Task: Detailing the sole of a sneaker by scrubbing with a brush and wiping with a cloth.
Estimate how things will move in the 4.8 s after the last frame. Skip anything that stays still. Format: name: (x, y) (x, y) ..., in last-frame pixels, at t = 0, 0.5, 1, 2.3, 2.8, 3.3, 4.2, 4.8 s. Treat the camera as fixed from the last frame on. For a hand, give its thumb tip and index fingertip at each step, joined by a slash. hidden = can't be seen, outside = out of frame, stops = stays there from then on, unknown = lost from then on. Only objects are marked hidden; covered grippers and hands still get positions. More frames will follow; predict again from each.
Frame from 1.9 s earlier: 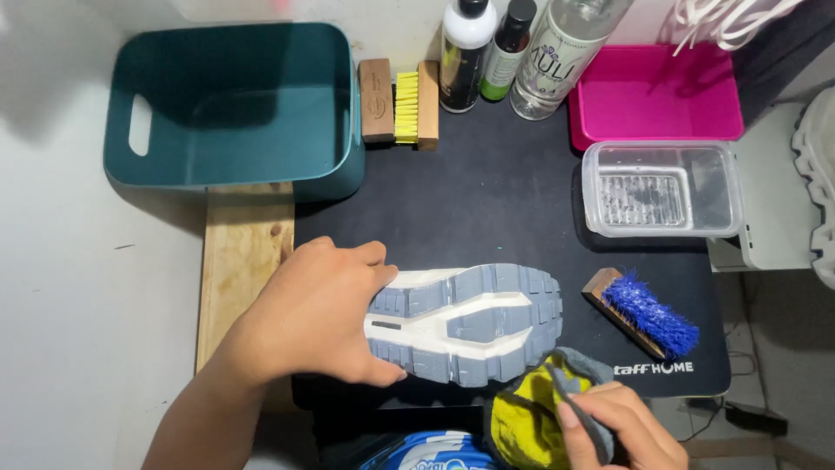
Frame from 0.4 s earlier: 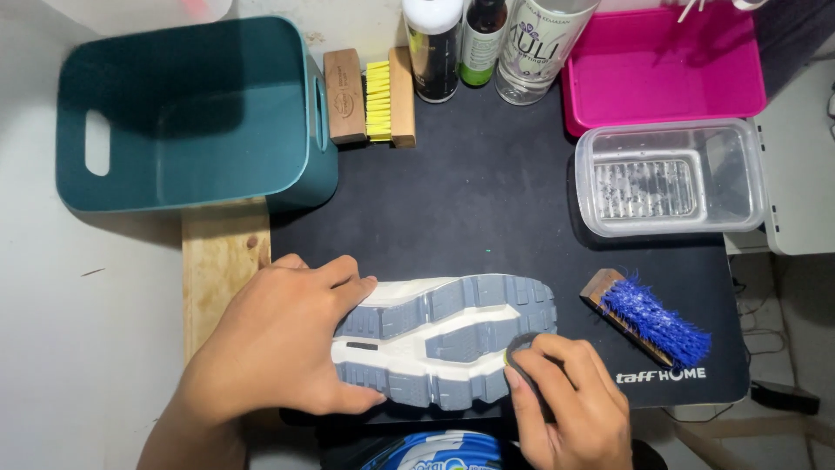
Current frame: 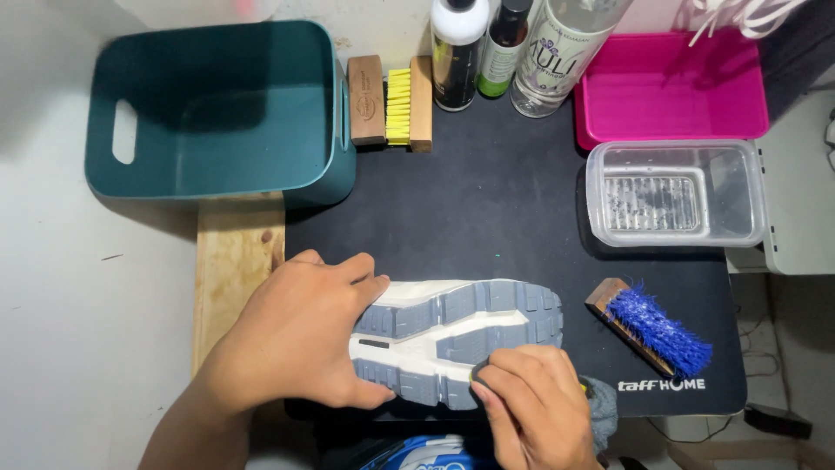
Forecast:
white sneaker with gray sole: (411, 345) (408, 346) (414, 403) (400, 428) (400, 410) (406, 395) (399, 389) (392, 391)
yellow and gray microfiber cloth: (590, 405) (555, 431) (565, 464) outside (264, 433) (267, 426) (254, 434) (255, 425)
left hand: (389, 403)/(376, 296) (393, 404)/(381, 284) outside/(435, 428) outside (366, 409)/(368, 408) (350, 403)/(355, 400) (354, 420)/(375, 393) (334, 461)/(310, 379)
right hand: (484, 385)/(480, 385) (613, 404)/(585, 403) outside (463, 420)/(483, 319) (453, 424)/(479, 325) (455, 418)/(481, 314) (460, 417)/(476, 308) (455, 420)/(476, 300)

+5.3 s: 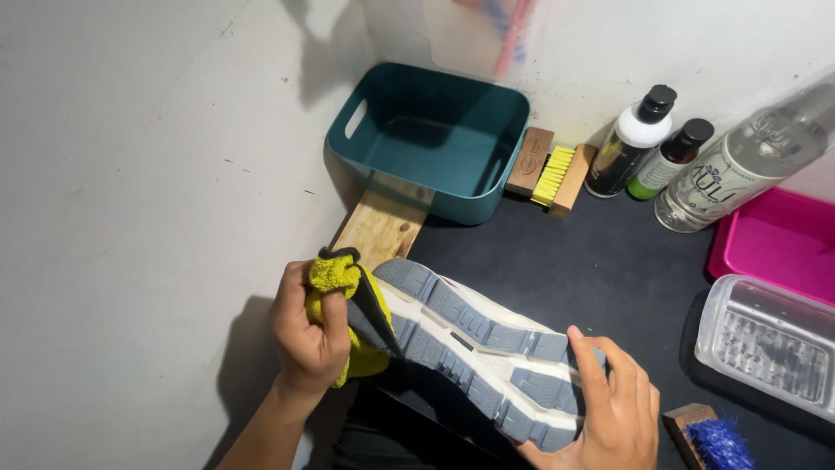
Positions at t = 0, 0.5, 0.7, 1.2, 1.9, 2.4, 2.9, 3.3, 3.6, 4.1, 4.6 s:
yellow and gray microfiber cloth: (352, 313) (405, 281) (410, 272) (360, 281) (395, 363) (382, 350) (381, 373) (361, 395) (336, 359) (390, 316) (397, 373)
left hand: (334, 290)/(334, 272) (429, 288)/(426, 268) (426, 274)/(417, 259) (380, 276)/(368, 260) (450, 405)/(454, 375) (388, 350)/(382, 327) (402, 383)/(399, 356) (355, 389)/(353, 365) (332, 339)/(328, 313) (395, 327)/(391, 305) (442, 396)/(449, 371)
right hand: (509, 427)/(574, 333) (512, 423)/(573, 339) (550, 395)/(571, 341) (585, 365)/(567, 345) (515, 420)/(574, 331) (510, 421)/(575, 337) (510, 422)/(572, 336) (508, 418)/(576, 334) (507, 419)/(577, 332) (506, 409)/(575, 327) (507, 409)/(576, 328)

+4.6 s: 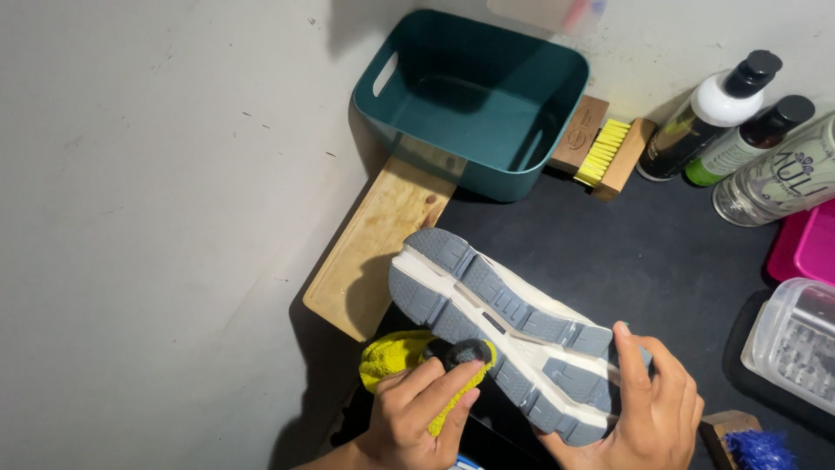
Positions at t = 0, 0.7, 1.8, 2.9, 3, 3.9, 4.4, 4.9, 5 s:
white sneaker with gray sole: (514, 336) (517, 333) (517, 339) (542, 369) (537, 381) (532, 378) (519, 368) stops
yellow and gray microfiber cloth: (424, 359) (430, 374) (454, 360) (483, 429) (488, 430) outside outside (626, 463) outside
left hand: (472, 388)/(481, 362) (466, 411)/(457, 386) (466, 385)/(480, 353) (507, 457)/(516, 410) (513, 454)/(516, 407) (433, 370)/(421, 358) (425, 344)/(406, 277) (435, 341)/(411, 276) (441, 330)/(413, 264)
right hand: (536, 402)/(624, 324) (541, 412)/(630, 330) (538, 415)/(628, 336) (555, 446)/(674, 441) outside outside outside outside/(693, 456) outside/(709, 460)

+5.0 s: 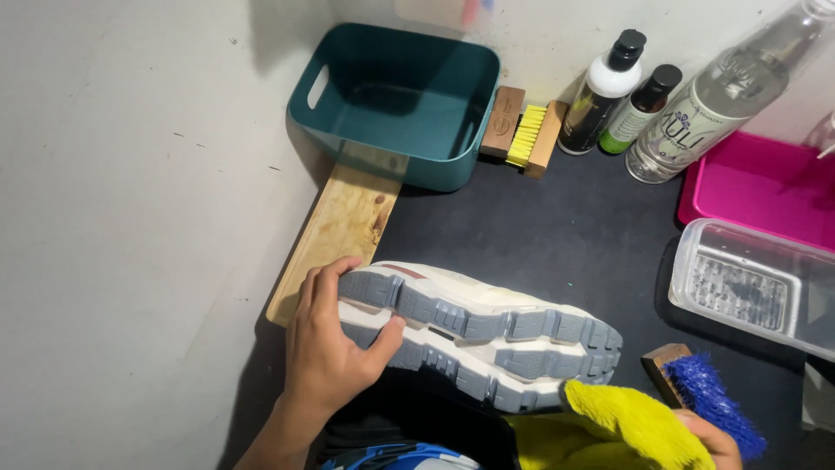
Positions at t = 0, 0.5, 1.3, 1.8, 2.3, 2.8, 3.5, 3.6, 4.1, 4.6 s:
white sneaker with gray sole: (467, 337) (470, 324) (472, 324) (469, 323) (473, 330) (477, 334) (480, 345) (481, 345) (486, 334) (488, 330)
yellow and gray microfiber cloth: (607, 431) (665, 413) (575, 398) (525, 344) (542, 414) (525, 458) (549, 465) (551, 469) outside outside
left hand: (394, 320)/(359, 263) (399, 295)/(351, 225) (406, 291)/(346, 227) (406, 296)/(346, 231) (404, 300)/(343, 233) (398, 308)/(352, 225) (389, 323)/(368, 257) (392, 319)/(372, 256) (408, 296)/(393, 233) (414, 292)/(399, 231)
right hand: (647, 440)/(655, 398) (681, 419)/(758, 392) (565, 405)/(567, 371) (500, 381)/(504, 357) (516, 449)/(529, 449) outside (540, 456)/(532, 442) (540, 458)/(534, 444) outside/(539, 454) (647, 456)/(643, 461)

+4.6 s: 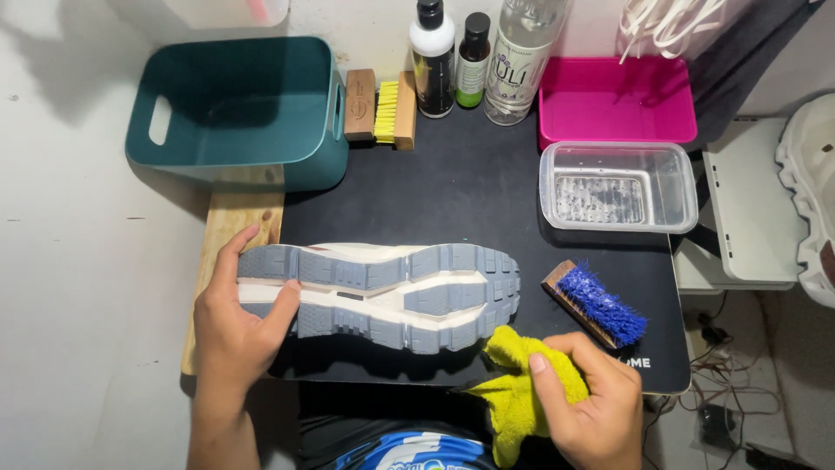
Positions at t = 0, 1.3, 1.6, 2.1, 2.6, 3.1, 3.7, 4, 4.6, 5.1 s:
white sneaker with gray sole: (378, 298) (350, 325) (352, 322) (365, 312) (365, 307) (327, 321) (340, 314) (335, 316) (312, 330) (328, 317)
yellow and gray microfiber cloth: (524, 389) (498, 407) (499, 403) (501, 396) (505, 356) (515, 353) (576, 330) (488, 143) (257, 194) (254, 244)
left hand: (290, 285)/(258, 231) (233, 299)/(225, 234) (232, 300)/(223, 235) (248, 299)/(225, 239) (282, 364)/(246, 276) (260, 419)/(236, 296) (270, 400)/(243, 290) (270, 401)/(248, 292) (246, 404)/(233, 295) (263, 399)/(246, 288)
right hand: (536, 358)/(538, 364) (482, 416)/(503, 328) (480, 414)/(506, 324) (490, 372)/(519, 304) (481, 326)/(507, 266) (504, 332)/(536, 276) (606, 334)/(585, 306) (541, 136)/(533, 86) (165, 260)/(163, 232) (364, 262)/(345, 237)

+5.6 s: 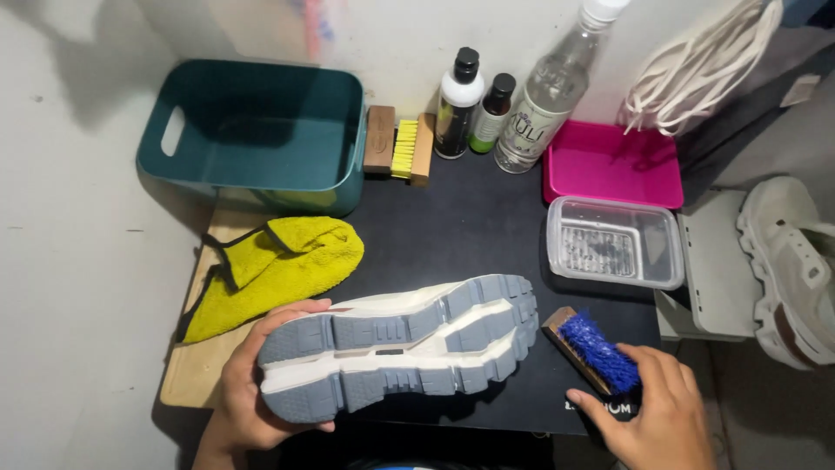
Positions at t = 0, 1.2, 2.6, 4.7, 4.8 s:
white sneaker with gray sole: (402, 347) (404, 344) (403, 345) (378, 352) (378, 353)
wooden brush with blue bristles: (592, 352) (597, 240) (672, 209) hidden hidden
left hand: (334, 432)/(309, 314) (330, 428)/(308, 312) (333, 424)/(314, 311) (303, 435)/(288, 318) (303, 435)/(288, 318)
right hand: (576, 397)/(622, 345) (591, 258)/(594, 220) (688, 222)/(702, 180) unknown

